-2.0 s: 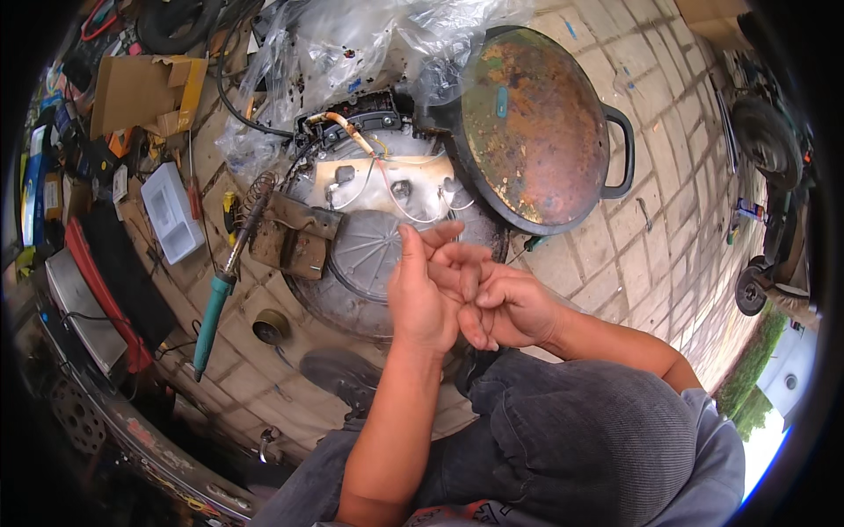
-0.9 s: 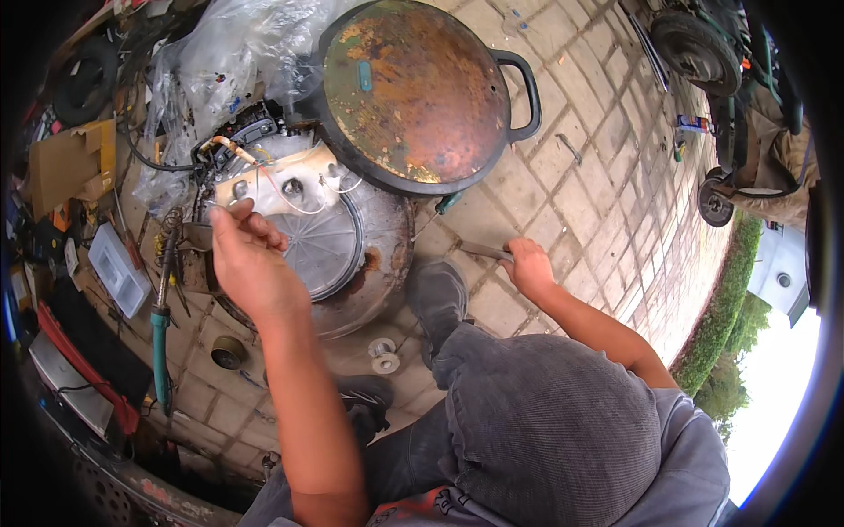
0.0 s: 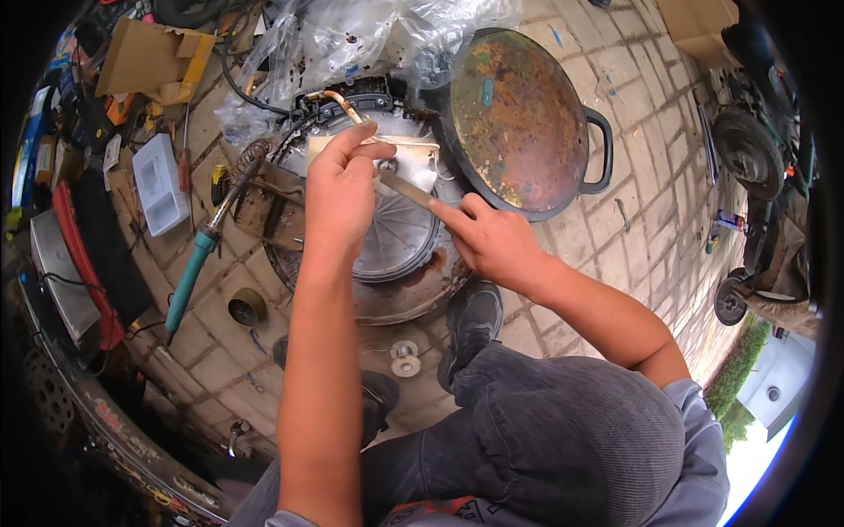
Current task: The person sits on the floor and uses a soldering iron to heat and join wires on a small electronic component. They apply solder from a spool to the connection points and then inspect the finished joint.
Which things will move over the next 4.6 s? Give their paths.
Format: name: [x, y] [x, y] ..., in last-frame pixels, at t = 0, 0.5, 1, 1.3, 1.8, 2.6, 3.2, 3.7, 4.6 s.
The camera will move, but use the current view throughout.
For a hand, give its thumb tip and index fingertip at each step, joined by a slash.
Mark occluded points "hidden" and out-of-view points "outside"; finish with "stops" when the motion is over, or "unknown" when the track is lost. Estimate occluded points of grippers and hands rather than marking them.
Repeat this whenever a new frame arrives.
flat metal file: [422, 199] [432, 195] [422, 215] [412, 211] [406, 207] [420, 215] [423, 204] [431, 202] [445, 185]
left hand: [367, 164]/[373, 128] [376, 206]/[370, 169] [424, 221]/[441, 228] [412, 212]/[424, 210] [403, 218]/[412, 213] [418, 226]/[423, 216] [412, 207]/[415, 201] [428, 200]/[437, 208] [431, 184]/[439, 191]
right hand: [459, 237]/[436, 206] [463, 227]/[447, 195] [433, 252]/[438, 214] [420, 255]/[422, 213] [408, 254]/[413, 206] [422, 264]/[426, 221] [440, 245]/[433, 202] [458, 237]/[440, 198] [484, 210]/[448, 182]

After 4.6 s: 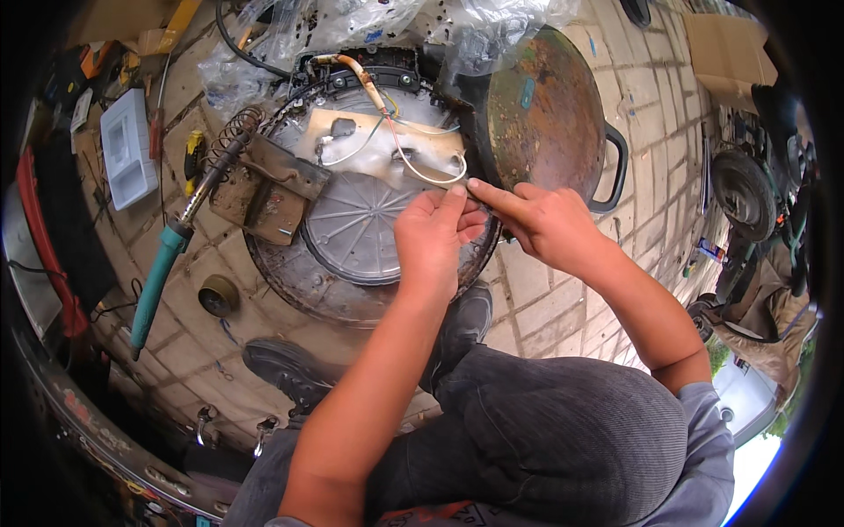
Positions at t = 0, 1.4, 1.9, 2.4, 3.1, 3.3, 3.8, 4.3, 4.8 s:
flat metal file: [463, 184] [462, 186] [465, 198] [450, 203] [441, 192] [436, 193] [438, 195] [475, 205] [469, 185]
left hand: [449, 181]/[454, 189] [457, 181]/[467, 191] [455, 194]/[466, 205] [446, 196]/[453, 201] [438, 186]/[448, 196] [433, 180]/[442, 189] [437, 193]/[449, 201] [467, 200]/[481, 211] [446, 180]/[457, 186]
right hand: [501, 218]/[469, 183] [507, 217]/[476, 180] [497, 238]/[474, 198] [476, 251]/[461, 207] [463, 246]/[455, 203] [456, 237]/[448, 193] [459, 239]/[450, 196] [507, 245]/[487, 202] [510, 211]/[473, 178]

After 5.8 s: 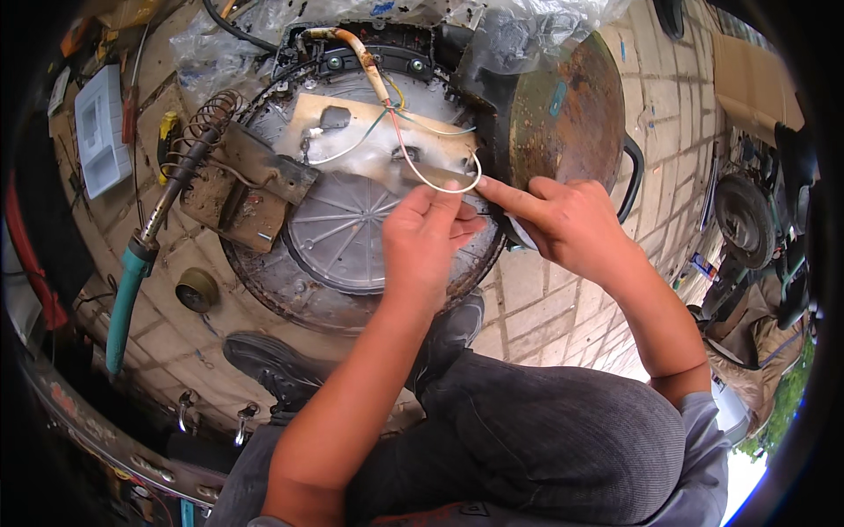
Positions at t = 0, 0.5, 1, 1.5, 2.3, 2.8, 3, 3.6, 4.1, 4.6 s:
left hand: [450, 184]/[461, 195] [456, 191]/[466, 200] [454, 191]/[465, 199] [449, 191]/[459, 203] [449, 192]/[458, 203] [455, 195]/[469, 209] [448, 193]/[461, 209] stops
right hand: [522, 222]/[483, 184] [526, 223]/[483, 183] [527, 228]/[486, 188] [523, 232]/[485, 192] [521, 231]/[480, 190] [527, 235]/[489, 195] [525, 236]/[487, 194] [524, 240]/[484, 197] [523, 238]/[480, 194] [523, 228]/[477, 189]

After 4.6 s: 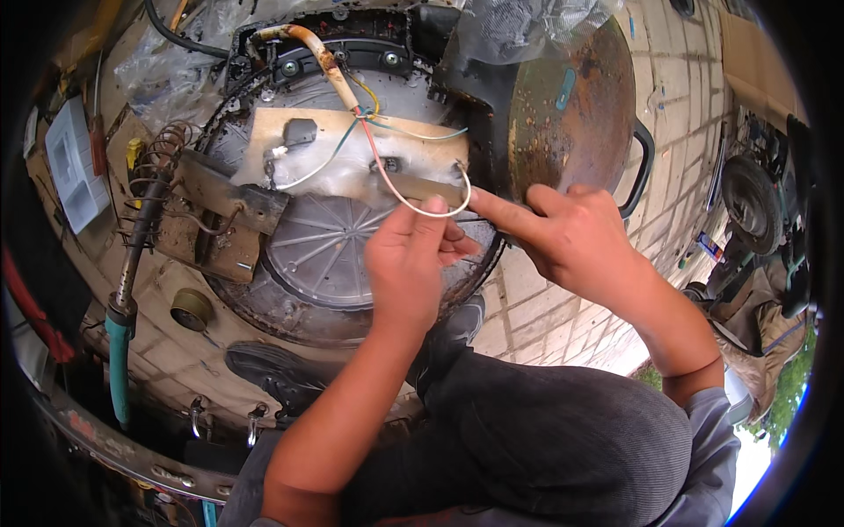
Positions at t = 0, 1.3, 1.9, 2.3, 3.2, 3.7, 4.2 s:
flat metal file: [456, 196] [452, 189] [551, 286] [546, 317] [499, 411] stops
soldering iron with teal handle: [121, 314] [121, 314] [121, 314] [121, 314] [128, 419] [307, 470] [297, 426]
left hand: [433, 198]/[451, 218] [443, 198]/[458, 212] [469, 336]/[463, 309] [314, 500]/[297, 468] [211, 321]/[168, 300] [220, 325]/[168, 301] [214, 312]/[168, 288]
right hand: [524, 232]/[470, 195] [528, 223]/[474, 185] [550, 315]/[558, 287] [535, 307]/[547, 274] [126, 409]/[133, 413] [298, 442]/[296, 441] [315, 445]/[337, 396]

